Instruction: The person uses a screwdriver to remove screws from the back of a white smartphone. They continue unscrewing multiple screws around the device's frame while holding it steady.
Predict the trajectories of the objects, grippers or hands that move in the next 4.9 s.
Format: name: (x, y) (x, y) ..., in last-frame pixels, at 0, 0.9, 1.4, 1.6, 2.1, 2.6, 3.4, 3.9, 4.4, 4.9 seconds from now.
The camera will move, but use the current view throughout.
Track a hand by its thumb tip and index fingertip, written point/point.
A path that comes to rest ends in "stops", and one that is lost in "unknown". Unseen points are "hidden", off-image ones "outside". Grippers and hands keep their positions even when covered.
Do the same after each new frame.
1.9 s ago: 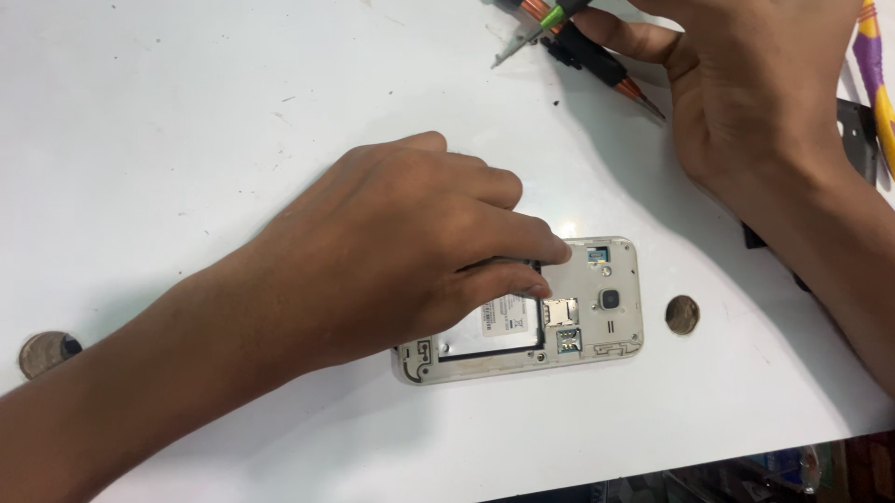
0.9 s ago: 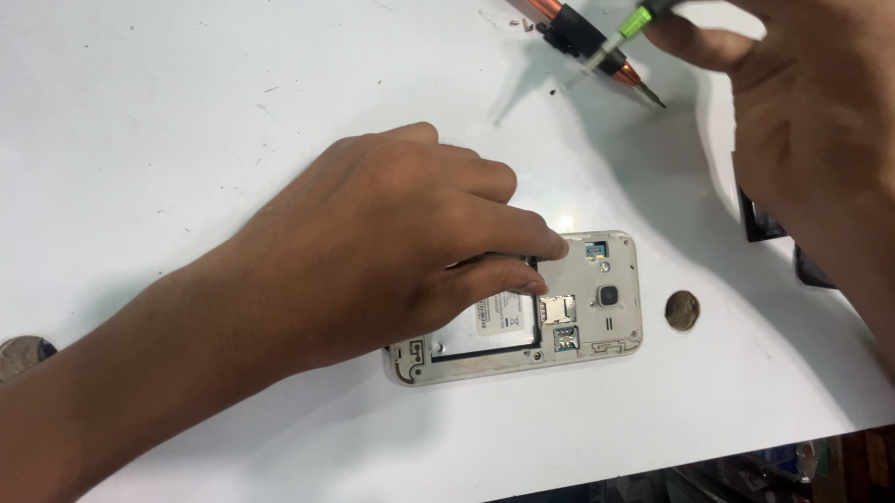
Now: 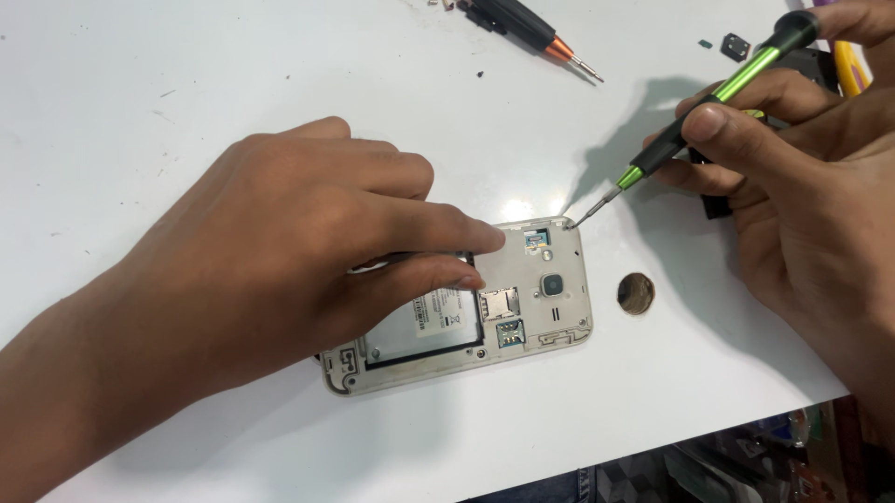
green and black screwdriver: (699, 119) (704, 115) (653, 72) (643, 29) (733, 184) (698, 207) (710, 211) (722, 335) (712, 303) (736, 307)
tiny silver screw: (568, 226) (573, 226) (522, 169) (450, 96) stops
left hand: (466, 286)/(479, 250) (466, 286)/(479, 249) (462, 283)/(477, 252) (463, 284)/(475, 253) (456, 280)/(469, 250) (450, 275)/(462, 250) (450, 275)/(466, 250) (450, 280)/(460, 250) (446, 280)/(457, 248) (442, 283)/(455, 253)
right hand: (714, 109)/(797, 26) (710, 109)/(790, 25) (696, 53)/outside (680, 20)/(687, 4) (736, 172)/(727, 133) (685, 238)/(687, 175) (703, 253)/(707, 210) (658, 354)/(669, 300) (594, 279)/(592, 220) (669, 323)/(674, 272)

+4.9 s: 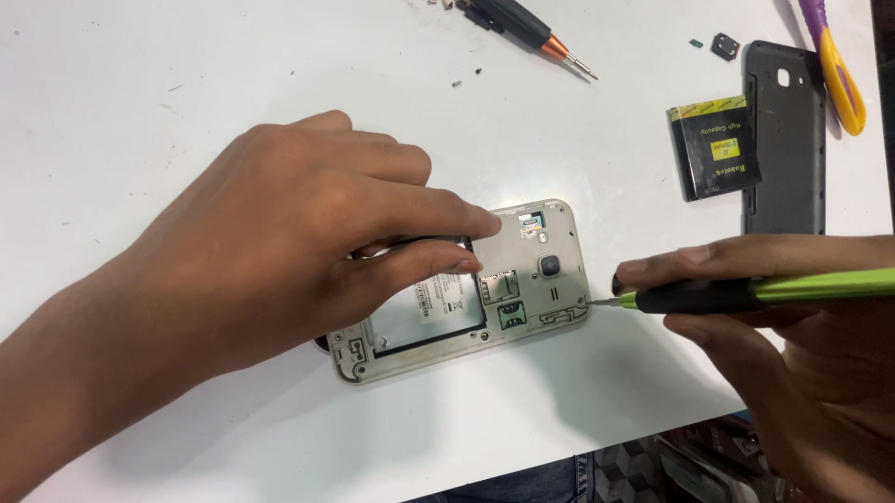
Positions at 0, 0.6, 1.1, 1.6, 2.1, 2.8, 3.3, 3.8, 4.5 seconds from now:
white smartphone: (457, 291) (457, 291) (467, 192) (440, 170) (411, 169) (405, 158) (409, 158) (412, 155) (435, 161)
green and black screwdriver: (748, 292) (750, 288) (791, 301) (786, 299) (786, 127) (733, 97) (728, 99) (730, 97) (763, 86)
left hand: (458, 269)/(469, 240) (487, 387)/(496, 185) (447, 286)/(480, 149) (408, 185)/(454, 144) (420, 186)/(458, 42) (406, 187)/(450, 33) (403, 193)/(452, 38) (405, 190)/(461, 35) (418, 195)/(497, 138)
right hand: (680, 309)/(685, 258) (672, 290)/(690, 230) (766, 313)/(788, 251) (770, 304)/(792, 242) (792, 154)/(814, 89) (660, 128)/(703, 45) (651, 124)/(685, 48) (651, 127)/(689, 51) (737, 113)/(792, 38)

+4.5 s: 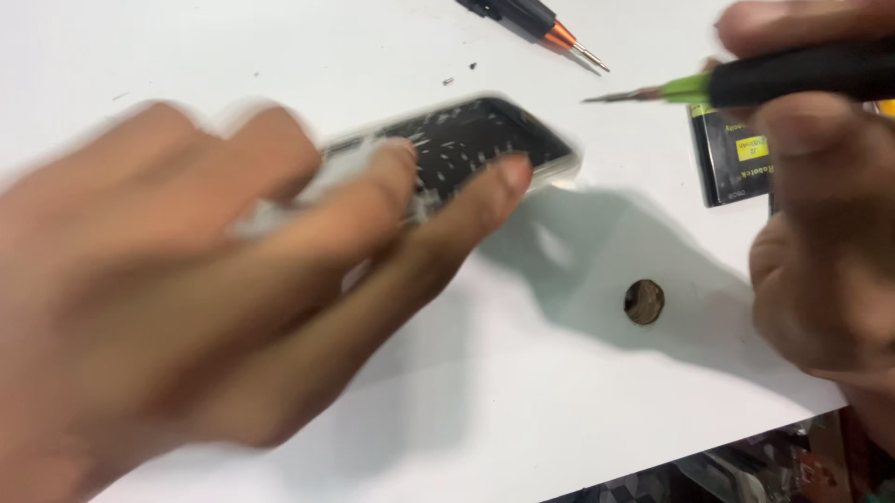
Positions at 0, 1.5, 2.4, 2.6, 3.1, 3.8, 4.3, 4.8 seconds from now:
white smartphone: (406, 179) (360, 206) (358, 207) (358, 196) (352, 208) (404, 229) (417, 245) (413, 249)
green and black screwdriver: (762, 81) (724, 122) (701, 195) (674, 287) (714, 153) (755, 138) (752, 195) (744, 243)
left hand: (389, 218)/(471, 152) (375, 199)/(401, 80) (373, 204)/(397, 81) (362, 199)/(382, 72) (363, 200)/(370, 84) (398, 231)/(412, 101) (381, 275)/(451, 184) (392, 272)/(457, 183)
right hand: (735, 112)/(790, 28) (640, 156)/(670, 81) (611, 222)/(627, 145) (560, 274)/(561, 158) (640, 182)/(694, 118) (632, 213)/(660, 165) (579, 208)/(576, 130) (603, 270)/(599, 211)

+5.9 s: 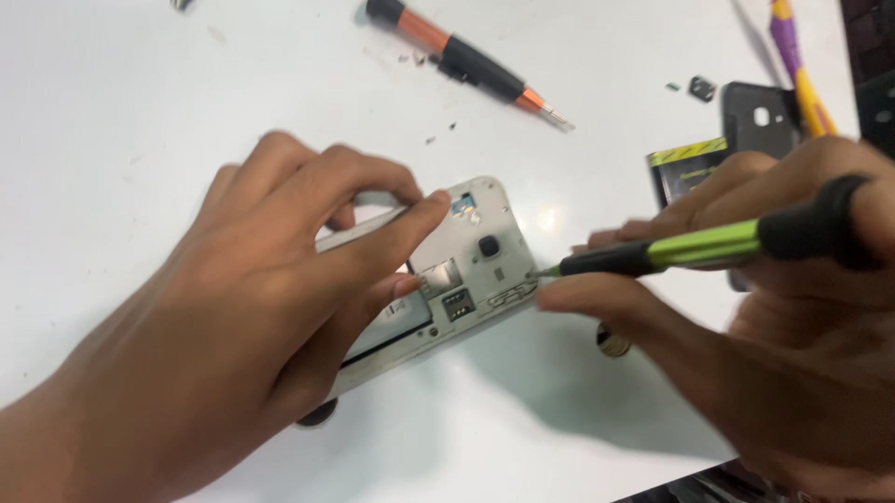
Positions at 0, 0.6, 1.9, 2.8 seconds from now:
green and black screwdriver: (695, 247) (654, 243) (653, 297) (663, 223)
left hand: (376, 315)/(447, 234) (385, 308)/(438, 239) (401, 287)/(443, 218) (402, 295)/(451, 218)
right hand: (586, 296)/(586, 194) (635, 290)/(612, 211) (716, 162)/(570, 243) (622, 277)/(631, 213)

